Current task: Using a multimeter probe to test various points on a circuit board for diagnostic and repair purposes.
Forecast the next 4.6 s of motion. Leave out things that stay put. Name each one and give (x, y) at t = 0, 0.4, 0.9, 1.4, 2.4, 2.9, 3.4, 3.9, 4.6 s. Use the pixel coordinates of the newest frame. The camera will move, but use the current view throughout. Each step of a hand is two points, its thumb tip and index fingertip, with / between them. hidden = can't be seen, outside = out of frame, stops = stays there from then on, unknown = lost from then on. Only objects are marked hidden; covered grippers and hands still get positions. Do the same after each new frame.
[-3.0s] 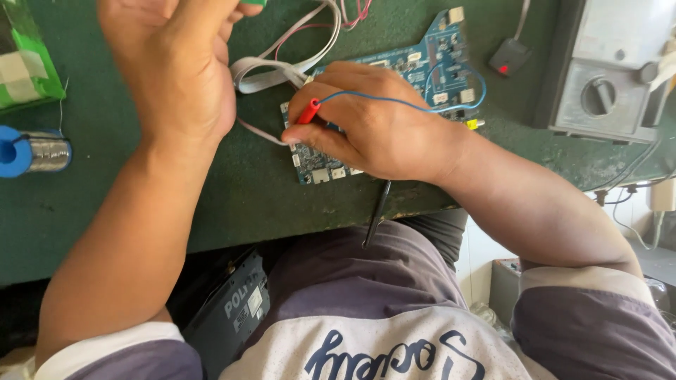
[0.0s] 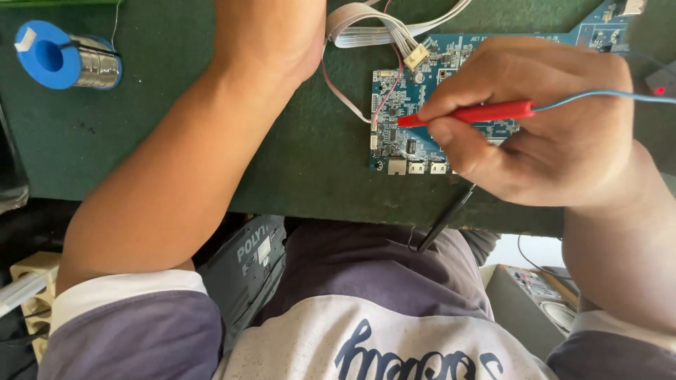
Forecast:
red test probe with blue wire: (470, 114) (447, 113) (436, 107) (415, 126) (406, 120) (406, 107) (404, 126) (410, 123) (404, 122)
left hand: (272, 6)/(263, 1) (280, 30)/(273, 30) unknown
right hand: (433, 114)/(428, 108) (418, 116)/(414, 109) (407, 111)/(405, 102) (387, 131)/(381, 118) (383, 134)/(376, 125) (393, 136)/(385, 113) (393, 161)/(398, 116) (397, 161)/(395, 119) (395, 155)/(396, 112)

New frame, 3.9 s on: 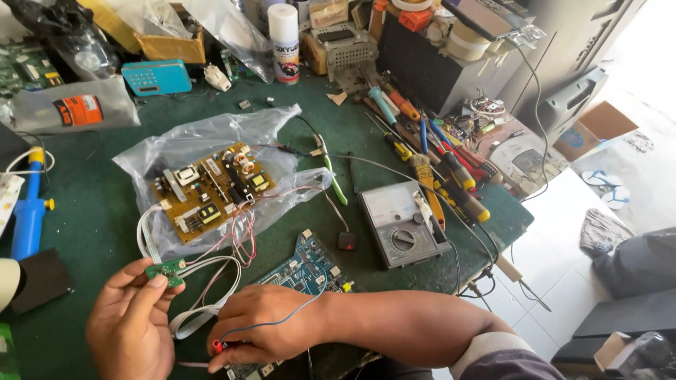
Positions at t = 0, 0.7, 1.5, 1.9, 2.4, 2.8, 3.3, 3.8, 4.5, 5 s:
small green circuit board: (166, 272) (162, 275) (162, 276) (162, 275) (165, 275) (167, 276) (165, 272) (166, 276) (173, 270) (181, 266)
left hand: (160, 279)/(151, 263) (156, 284)/(144, 267) (156, 284)/(142, 267) (158, 284)/(143, 267) (159, 285)/(146, 267) (160, 283)/(148, 267) (159, 283)/(144, 271) (160, 285)/(144, 271) (169, 281)/(154, 262) (178, 279)/(164, 255)

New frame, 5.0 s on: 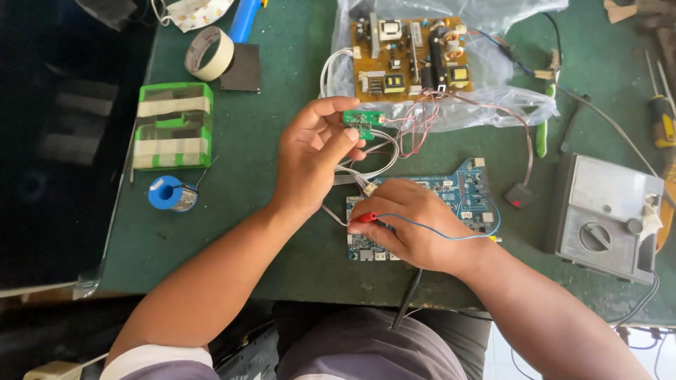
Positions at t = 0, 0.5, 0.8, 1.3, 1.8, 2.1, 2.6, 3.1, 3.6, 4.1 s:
small green circuit board: (362, 122) (348, 125) (348, 123) (348, 120) (348, 125) (346, 124) (352, 124) (350, 127) (350, 119) (343, 124)
left hand: (354, 133)/(352, 102) (344, 137)/(337, 113) (342, 135)/(336, 111) (340, 132)/(336, 109) (341, 135)/(336, 114) (340, 135)/(336, 113) (346, 134)/(337, 111) (343, 130)/(340, 131) (344, 129)/(342, 113) (339, 133)/(334, 111)
right hand: (352, 223)/(350, 213) (358, 234)/(361, 217) (358, 236)/(362, 217) (360, 236)/(362, 216) (359, 236)/(363, 217) (360, 237)/(363, 217) (362, 230)/(364, 218) (348, 223)/(346, 214) (346, 224)/(347, 215) (353, 227)/(357, 212)

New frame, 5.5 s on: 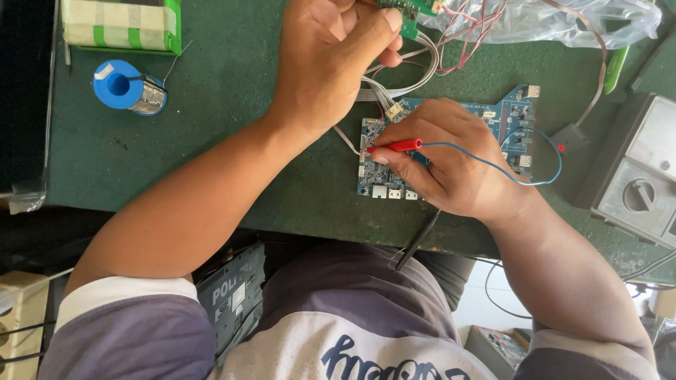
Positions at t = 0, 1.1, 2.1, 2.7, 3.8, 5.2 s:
small green circuit board: (410, 13) (411, 15) (393, 11) (408, 27) (406, 5) (401, 9)
left hand: (393, 19)/(388, 16) (395, 18)/(391, 23) (383, 22)/outside (395, 15)/(387, 27) (394, 19)/outside (397, 13)/outside

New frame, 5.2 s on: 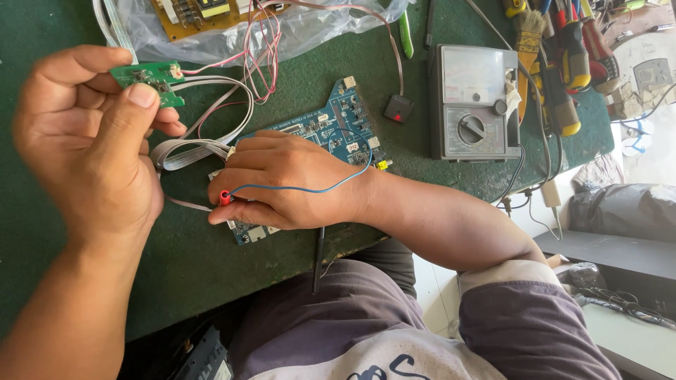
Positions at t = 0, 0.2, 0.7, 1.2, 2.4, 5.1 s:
right hand: (213, 223)/(215, 202) (213, 223)/(216, 203) (213, 224)/(215, 202) (214, 224)/(214, 200) (201, 230)/(205, 205) unknown

